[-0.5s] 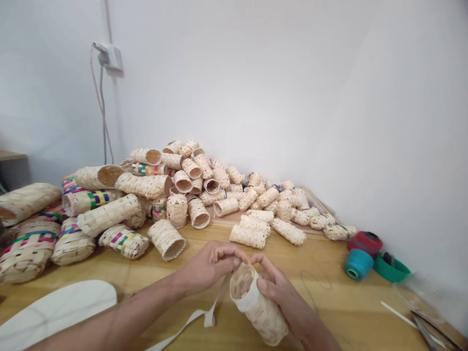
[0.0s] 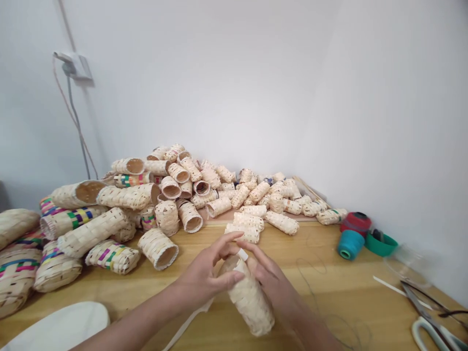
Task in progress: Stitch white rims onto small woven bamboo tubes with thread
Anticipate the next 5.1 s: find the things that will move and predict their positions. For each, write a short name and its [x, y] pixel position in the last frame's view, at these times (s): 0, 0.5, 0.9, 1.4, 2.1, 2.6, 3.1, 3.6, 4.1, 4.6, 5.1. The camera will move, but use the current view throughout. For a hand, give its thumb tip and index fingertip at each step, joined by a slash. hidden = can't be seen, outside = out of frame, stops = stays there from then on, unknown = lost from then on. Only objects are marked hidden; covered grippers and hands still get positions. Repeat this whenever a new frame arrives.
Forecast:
small woven bamboo tube: [249, 297] [247, 311] [236, 306] [234, 302] [229, 295] [231, 297] [232, 295] [225, 290] [227, 292] [225, 296] [224, 295]
long white fabric tape: [195, 315] [210, 326] [200, 320] [191, 315] [185, 314] [184, 315] [179, 320] [179, 312] [172, 323] [170, 324] [174, 320]
left hand: [243, 275]/[243, 235] [241, 284]/[248, 243] [232, 286]/[245, 239] [233, 281]/[237, 219] [231, 276]/[240, 223] [238, 279]/[242, 228] [240, 273]/[242, 224] [235, 269]/[239, 222] [242, 281]/[246, 231] [234, 278]/[247, 231] [231, 275]/[236, 218]
right hand: [247, 256]/[239, 242] [246, 261]/[235, 258] [248, 259]/[252, 273] [247, 260]/[253, 270] [243, 271]/[242, 281] [241, 272]/[246, 281] [247, 268]/[247, 278] [241, 270]/[240, 277] [239, 272]/[239, 283] [238, 276]/[238, 284] [242, 270]/[241, 277]

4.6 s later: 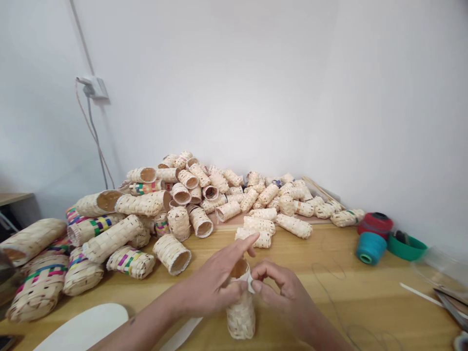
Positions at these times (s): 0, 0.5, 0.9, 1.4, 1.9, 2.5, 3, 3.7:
small woven bamboo tube: [241, 302] [240, 300] [236, 304] [233, 305] [236, 307] [215, 321] [192, 276] [192, 276]
long white fabric tape: [187, 330] [191, 326] [192, 328] [184, 324] [183, 327] [231, 332] [204, 332] [255, 314]
left hand: [248, 284]/[258, 236] [244, 281]/[247, 223] [243, 278]/[243, 223] [241, 277]/[240, 223] [242, 284]/[244, 228] [234, 257]/[229, 225] [226, 272]/[231, 265] [272, 274]/[276, 283]
right hand: [252, 282]/[252, 291] [256, 275]/[254, 282] [254, 277]/[252, 284] [252, 276]/[248, 284] [251, 280]/[252, 291] [256, 265]/[257, 275] [259, 261]/[261, 271] [268, 273]/[260, 277]

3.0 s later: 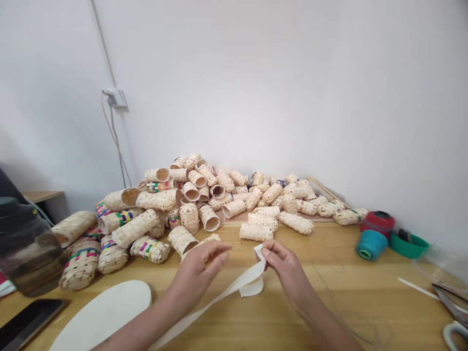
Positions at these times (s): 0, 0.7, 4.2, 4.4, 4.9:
long white fabric tape: [214, 301] [256, 291] [198, 339] [199, 338] [223, 328]
left hand: [231, 255]/[236, 252] [270, 256]/[274, 266] [270, 314]/[252, 325] [267, 306]/[252, 320] [259, 299]/[242, 308]
right hand: [261, 248]/[262, 257] [267, 255]/[261, 260] unknown

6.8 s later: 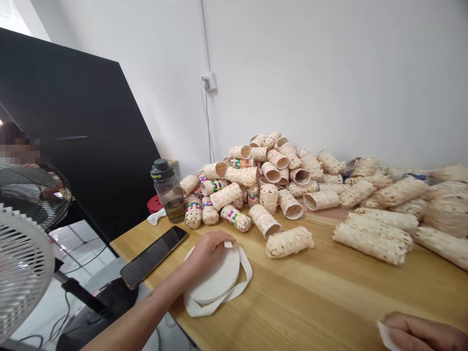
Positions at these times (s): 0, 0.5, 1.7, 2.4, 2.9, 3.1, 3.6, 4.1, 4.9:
small woven bamboo tube: [290, 242] [290, 242] [336, 270] [344, 277] [339, 267] [338, 267] [336, 271] [353, 282] [361, 297]
long white fabric tape: [246, 273] [238, 285] [247, 242] stops
short white fabric strip: hidden hidden [392, 303] [378, 306] [373, 272] [378, 267] [373, 265] [381, 281] [403, 308]
left hand: [223, 244]/[236, 246] [251, 231]/[257, 224] [365, 277]/[344, 232] [375, 296]/[356, 247] [358, 253]/[349, 235] [351, 245]/[342, 229] [349, 243]/[348, 244] [368, 272]/[366, 261] [393, 343]/[370, 291]

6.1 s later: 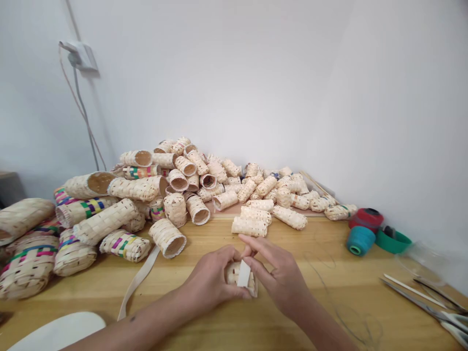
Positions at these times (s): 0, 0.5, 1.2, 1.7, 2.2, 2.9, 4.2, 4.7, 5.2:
small woven bamboo tube: [238, 279] [230, 265] [223, 263] [223, 264] [228, 268] [229, 276] [222, 265] [220, 265] [225, 261]
short white fabric strip: [245, 275] [248, 275] [242, 269] [244, 271] [241, 274] [241, 281] [237, 262] [235, 259] [241, 266]
left hand: [255, 301]/[245, 265] [245, 270]/[235, 247] [237, 252]/[229, 241] [238, 257]/[230, 243] [232, 261]/[233, 234] [235, 272]/[237, 246] [227, 246]/[226, 232] [225, 240]/[225, 230] [235, 252]/[228, 237]
right hand: [248, 257]/[236, 237] [259, 239]/[251, 239] [243, 258]/[238, 254] [244, 258]/[238, 261] [248, 253]/[241, 235] [247, 266]/[241, 249] [252, 245]/[244, 232] [249, 252]/[238, 239] [253, 248]/[242, 243]

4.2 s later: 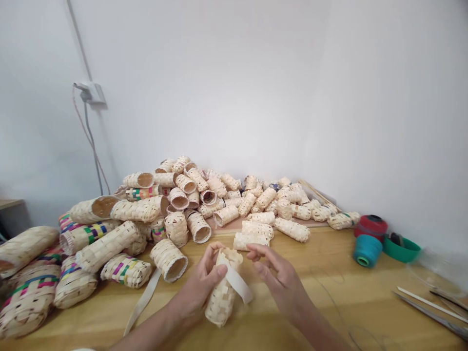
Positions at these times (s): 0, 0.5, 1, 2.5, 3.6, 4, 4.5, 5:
small woven bamboo tube: [223, 287] [222, 287] [226, 282] [228, 277] [231, 276] [231, 275] [229, 283] [227, 277]
short white fabric strip: [238, 283] [237, 279] [242, 287] [246, 295] [255, 303] [257, 303] [257, 306] [254, 311]
left hand: [226, 266]/[226, 250] [225, 259]/[225, 248] [236, 271]/[228, 255] [238, 277]/[229, 251] [240, 278]/[232, 242] [238, 279]/[232, 247] [222, 256]/[229, 256] [221, 254]/[228, 254]
right hand: [252, 263]/[244, 250] [250, 271]/[237, 257] [253, 266]/[242, 261] [242, 277]/[245, 290] [245, 266]/[247, 280] [242, 267]/[247, 280] [240, 269]/[245, 255] [237, 275]/[237, 258]

